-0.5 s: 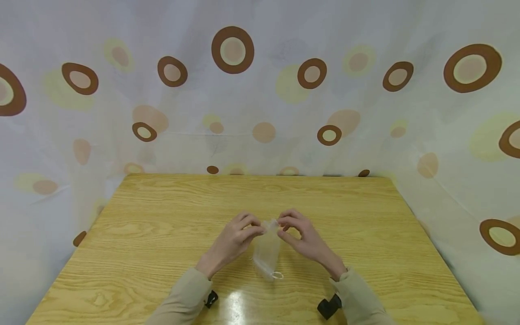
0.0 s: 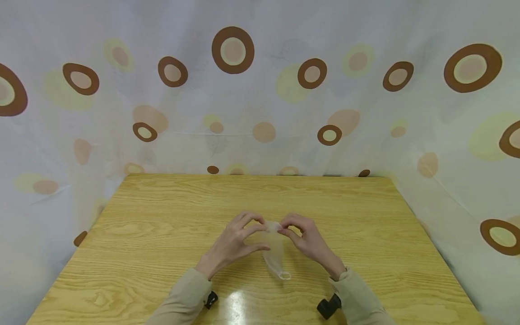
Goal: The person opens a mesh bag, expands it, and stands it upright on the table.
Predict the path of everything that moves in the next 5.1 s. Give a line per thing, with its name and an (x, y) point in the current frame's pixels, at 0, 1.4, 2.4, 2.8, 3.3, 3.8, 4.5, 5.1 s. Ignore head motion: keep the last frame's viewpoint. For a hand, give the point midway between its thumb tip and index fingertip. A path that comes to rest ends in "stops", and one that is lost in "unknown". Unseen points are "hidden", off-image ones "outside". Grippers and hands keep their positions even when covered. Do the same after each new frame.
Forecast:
white mesh drawstring bag: (274, 250) (278, 249) (272, 239) (272, 247) (270, 249) (272, 252) (279, 255) (275, 254)
left hand: (274, 236) (274, 229) (266, 230) (268, 234) (266, 235) (263, 236) (269, 247) (267, 249)

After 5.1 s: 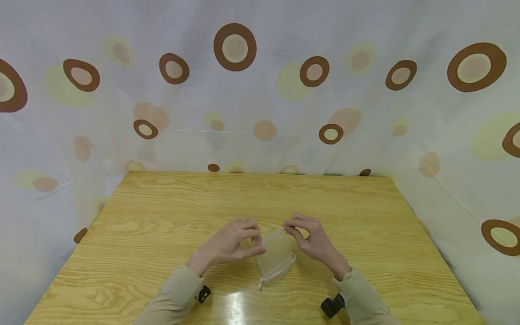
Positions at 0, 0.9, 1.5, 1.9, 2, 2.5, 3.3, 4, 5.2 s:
left hand: (267, 247) (268, 241) (266, 238) (266, 237) (266, 237) (265, 235) stops

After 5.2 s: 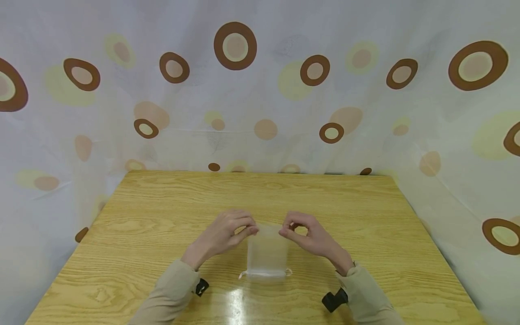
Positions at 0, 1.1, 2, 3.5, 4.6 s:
left hand: (264, 231) (266, 234) (264, 234) (258, 229) (261, 220)
right hand: (288, 232) (290, 229) (291, 230) (294, 230) (291, 220)

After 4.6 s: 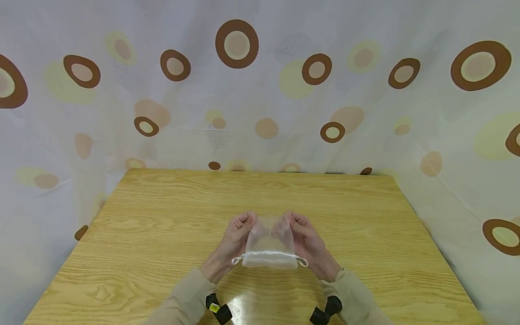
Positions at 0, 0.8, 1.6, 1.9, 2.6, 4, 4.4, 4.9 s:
white mesh drawstring bag: (270, 242) (268, 232) (267, 218) (267, 219) (271, 213) (269, 213) (268, 216) (267, 221)

